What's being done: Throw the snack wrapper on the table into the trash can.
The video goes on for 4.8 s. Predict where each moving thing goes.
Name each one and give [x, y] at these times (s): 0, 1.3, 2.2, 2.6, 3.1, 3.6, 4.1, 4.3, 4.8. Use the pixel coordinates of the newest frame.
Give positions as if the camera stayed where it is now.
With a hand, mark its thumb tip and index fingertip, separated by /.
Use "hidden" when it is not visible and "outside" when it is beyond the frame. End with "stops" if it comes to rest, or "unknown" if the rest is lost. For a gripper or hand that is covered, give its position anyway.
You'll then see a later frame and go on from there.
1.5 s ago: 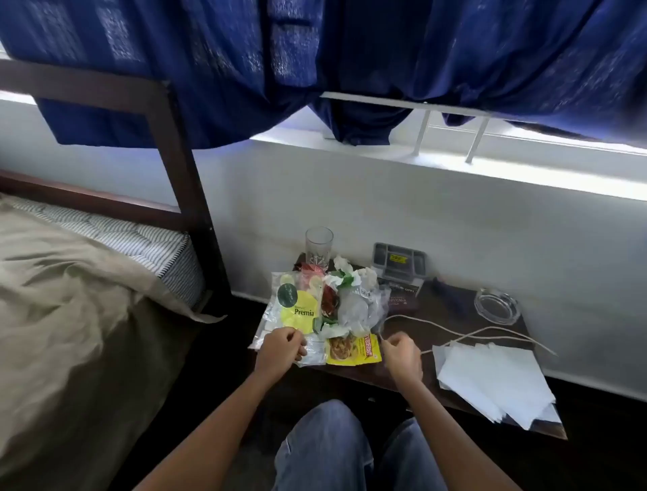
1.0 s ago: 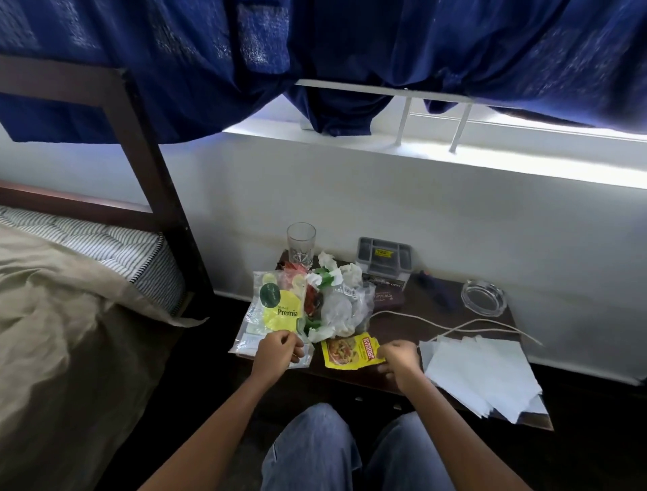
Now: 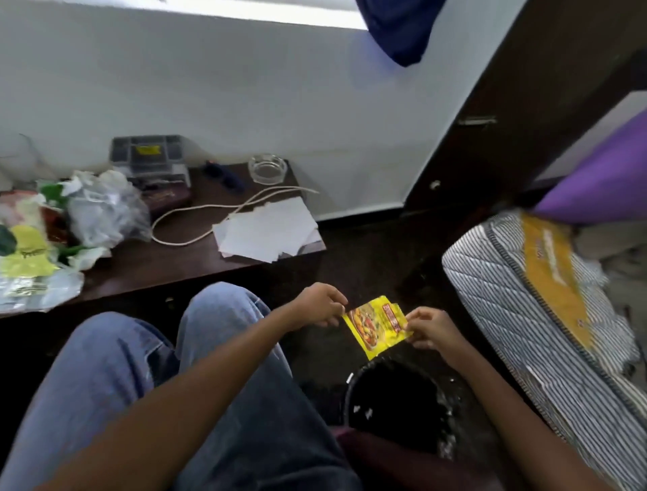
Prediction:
clear Premia packet with yellow label: [17, 260] [17, 260] [29, 263] outside outside outside [72, 218] [121, 205] [258, 214]
left hand: [340, 308]/[345, 308] [116, 248]/[132, 244] outside outside outside outside [40, 255]/[25, 203] [127, 224]/[105, 171] [251, 211]/[244, 197]
right hand: [408, 331]/[407, 326] [195, 243]/[184, 241] [87, 262]/[74, 266] [86, 267]/[72, 273] [95, 270]/[78, 276] [74, 270]/[60, 272] [128, 227]/[79, 180] [163, 224]/[128, 212] [284, 213]/[272, 191]

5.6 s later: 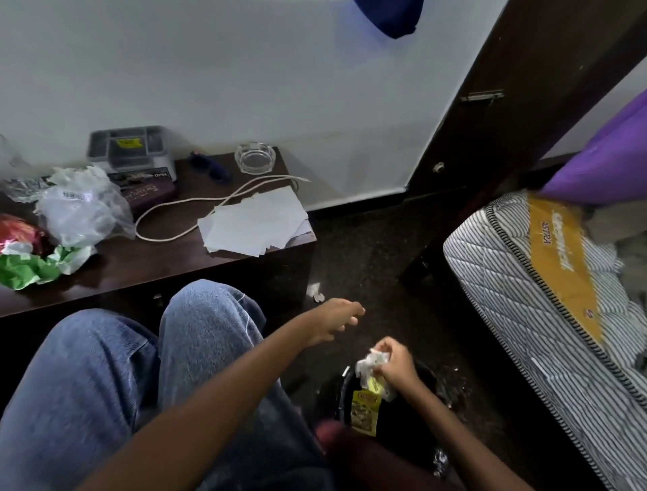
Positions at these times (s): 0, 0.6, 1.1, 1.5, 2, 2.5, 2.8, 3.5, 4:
clear Premia packet with yellow label: [374, 373] [375, 421] [354, 395] [347, 378] stops
crumpled green paper: [22, 267] [22, 267] [22, 267] [22, 267] [22, 267] [22, 267] [38, 269] [31, 277] [90, 274]
left hand: [363, 310]/[363, 313] [328, 298]/[332, 303] [298, 289]/[304, 293] [295, 282]/[305, 281] [175, 223]/[189, 215] outside outside outside [53, 284]/[64, 276]
right hand: [373, 367]/[376, 357] [347, 393]/[350, 391] [331, 363]/[330, 346] [319, 320]/[314, 325] [216, 227]/[203, 227] [57, 240]/[34, 243] [50, 258]/[27, 264] [67, 278]/[46, 274] [83, 282]/[57, 272]

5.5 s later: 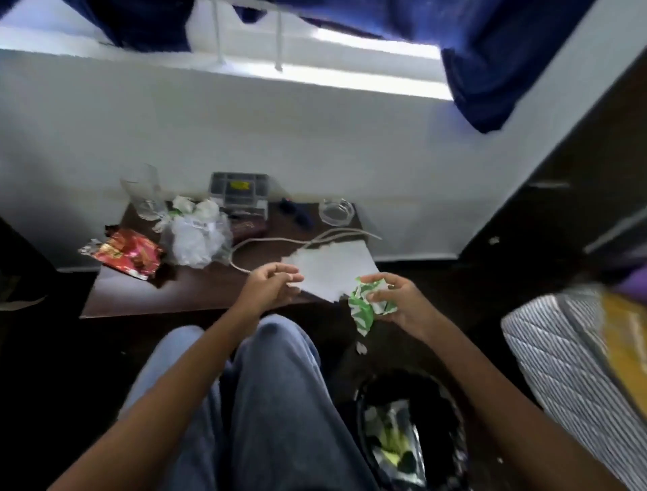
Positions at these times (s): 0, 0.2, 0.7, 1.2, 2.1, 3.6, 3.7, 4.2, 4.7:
crumpled green paper: [368, 303] [420, 371] [387, 431] stops
small green and white paper scrap: [363, 319] [411, 387] hidden hidden hidden hidden hidden hidden hidden
red snack wrapper: [126, 253] [126, 253] [126, 253] [126, 253] [106, 247] [167, 233] [193, 237] [344, 294] [416, 393]
left hand: [291, 278]/[299, 273] [337, 298]/[350, 296] [361, 307]/[372, 308] [214, 263]/[212, 255] [76, 267]/[72, 255] [186, 260]/[166, 215] [212, 263]/[192, 216] [326, 295]/[335, 280] [412, 363]/[418, 378]
right hand: [367, 303]/[361, 283] [421, 372]/[412, 354] [405, 354]/[404, 355] [267, 261]/[258, 260] [114, 255]/[113, 249] [162, 249]/[166, 213] [188, 252]/[196, 220] [343, 320]/[348, 280] [424, 402]/[415, 389]

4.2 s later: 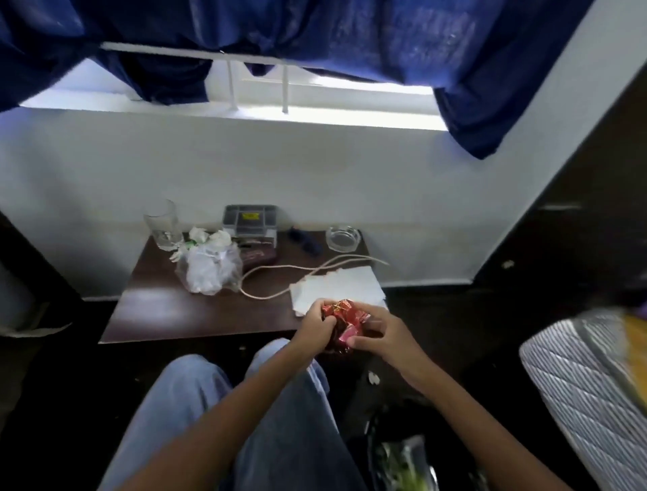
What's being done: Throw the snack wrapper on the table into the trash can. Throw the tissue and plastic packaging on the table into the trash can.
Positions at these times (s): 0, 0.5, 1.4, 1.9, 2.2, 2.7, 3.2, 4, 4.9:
red snack wrapper: [346, 319] [425, 424] [411, 472] [411, 472] [411, 472] [411, 472] [411, 472] [411, 472] hidden
crumpled clear plastic bag: [209, 267] [209, 267] [209, 267] [209, 267] [209, 267] [206, 271] [244, 264] [427, 426] [411, 472]
left hand: [329, 320]/[338, 305] [419, 391]/[425, 407] [377, 340]/[381, 341] [250, 284]/[263, 276] [172, 276]/[182, 266] [154, 302]/[163, 290] [233, 283]/[214, 252] [426, 435]/[421, 411] [367, 343]/[375, 342]
right hand: [345, 344]/[351, 304] [436, 434]/[425, 420] [401, 396]/[396, 394] [276, 296]/[266, 292] [211, 265]/[229, 239] [207, 281]/[212, 249] [245, 282]/[255, 249] [440, 431]/[434, 418] [393, 383]/[389, 377]

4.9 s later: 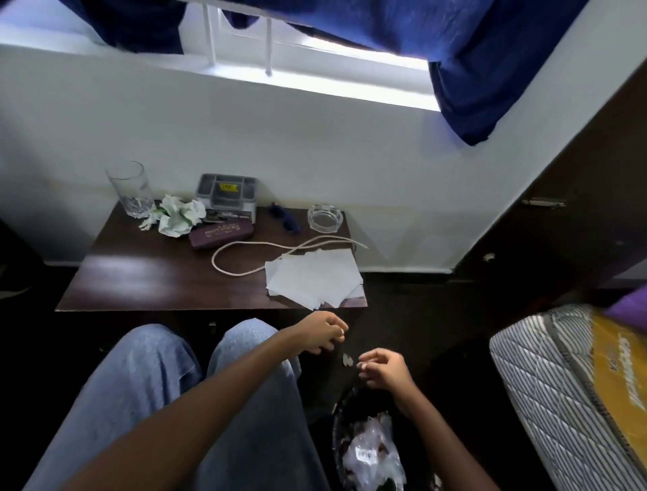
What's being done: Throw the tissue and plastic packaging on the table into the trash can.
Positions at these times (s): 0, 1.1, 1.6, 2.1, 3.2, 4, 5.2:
crumpled white and green paper: [172, 220] [172, 218] [157, 229] [108, 252] [247, 255] [382, 400] hidden
crumpled white tissue: [194, 211] [194, 211] [194, 211] [173, 221] [357, 320] hidden hidden
left hand: [340, 329]/[348, 328] [165, 220]/[147, 203] [133, 226]/[127, 218] [76, 247]/[71, 243] [227, 254]/[228, 248] [368, 388]/[371, 377] [181, 249]/[189, 243]
right hand: [364, 370]/[360, 364] [188, 212]/[179, 205] [208, 209]/[196, 205] [183, 226]/[171, 224] [361, 324]/[359, 316] [426, 414]/[422, 403] [236, 251]/[225, 247]

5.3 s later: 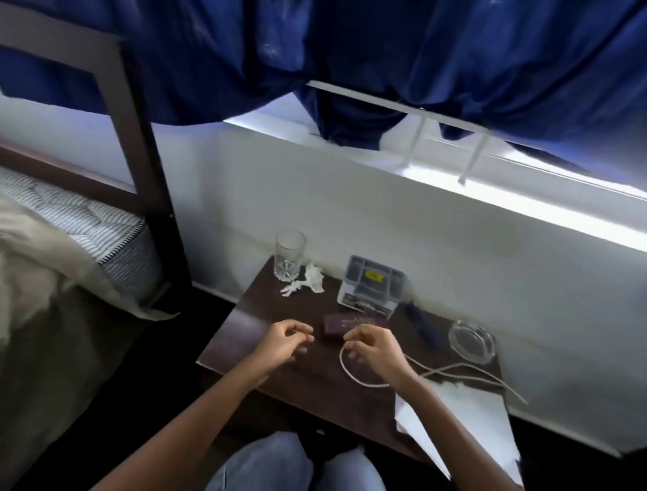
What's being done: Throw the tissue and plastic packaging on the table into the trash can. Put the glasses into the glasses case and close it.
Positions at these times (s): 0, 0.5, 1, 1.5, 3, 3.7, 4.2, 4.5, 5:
crumpled white tissue: [313, 277] [313, 277] [308, 276] [288, 335] outside outside hidden hidden hidden
small twisted tissue scrap: [291, 288] [291, 288] [268, 310] [265, 326] outside hidden hidden hidden hidden
left hand: [303, 336]/[313, 332] [288, 304]/[299, 289] [267, 311]/[269, 300] [262, 334]/[265, 328] outside outside [390, 394]/[407, 389] [320, 345]/[333, 336] [344, 339]/[331, 301]
right hand: [353, 348]/[346, 343] [318, 310]/[310, 309] [313, 291]/[307, 271] [286, 366]/[288, 368] outside outside [447, 476]/[441, 478] [392, 362]/[384, 358] [387, 325]/[386, 319]

